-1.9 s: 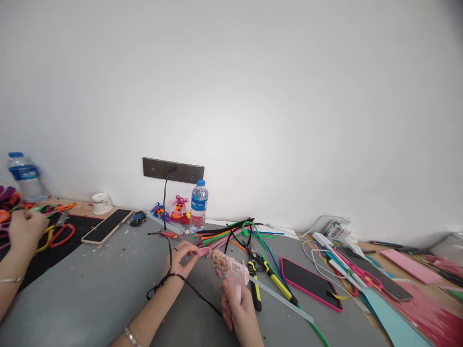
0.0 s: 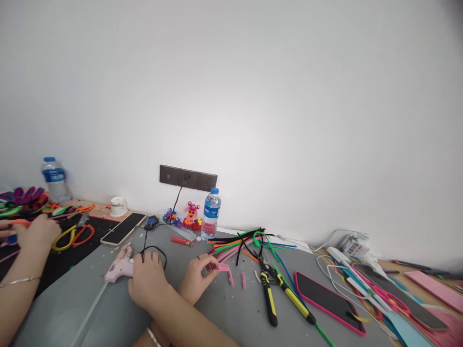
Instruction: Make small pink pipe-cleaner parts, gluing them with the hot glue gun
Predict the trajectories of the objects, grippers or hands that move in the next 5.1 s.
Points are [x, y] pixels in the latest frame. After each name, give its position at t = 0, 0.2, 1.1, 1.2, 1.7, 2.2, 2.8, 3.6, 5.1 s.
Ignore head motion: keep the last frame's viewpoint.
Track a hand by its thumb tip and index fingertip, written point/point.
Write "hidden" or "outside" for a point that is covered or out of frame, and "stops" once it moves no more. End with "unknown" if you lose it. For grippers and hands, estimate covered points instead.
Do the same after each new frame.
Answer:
pink hot glue gun: [120, 266] [123, 267] [137, 248] stops
folded pink pipe-cleaner piece: [244, 280] [244, 280] [236, 265] [237, 259] [238, 257] [241, 257] [241, 256] [246, 256] [230, 258]
right hand: [131, 282]/[135, 263] [141, 284]/[137, 273] [237, 268]/[238, 273] [236, 262]/[239, 268] [237, 259]/[232, 256] [239, 257]/[239, 261] [240, 257]/[236, 253] [244, 256]/[244, 251] [237, 257]/[236, 261]

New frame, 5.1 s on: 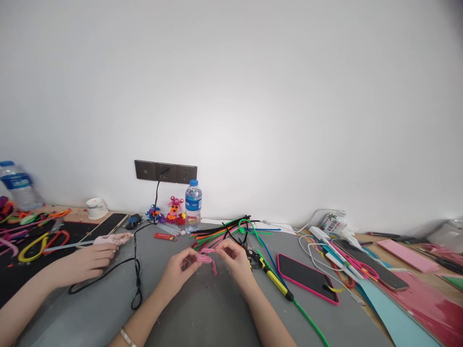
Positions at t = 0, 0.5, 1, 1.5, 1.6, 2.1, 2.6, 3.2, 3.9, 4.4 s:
right hand: [216, 249]/[216, 253] [213, 254]/[211, 258] [213, 255]/[205, 257] [212, 257]/[208, 260] stops

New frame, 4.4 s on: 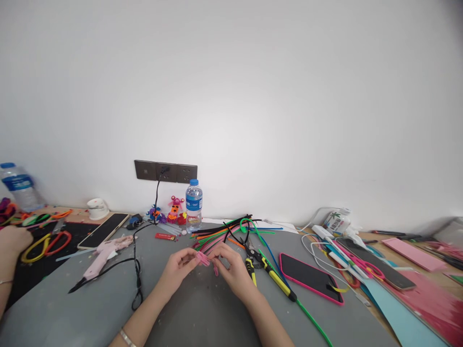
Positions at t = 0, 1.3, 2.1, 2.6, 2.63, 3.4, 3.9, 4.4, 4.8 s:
right hand: [213, 256]/[208, 262] [207, 263]/[204, 263] [206, 264]/[206, 263] [205, 264]/[205, 264] [205, 264]/[205, 264] [206, 264]/[204, 262] [204, 268]/[204, 263] stops

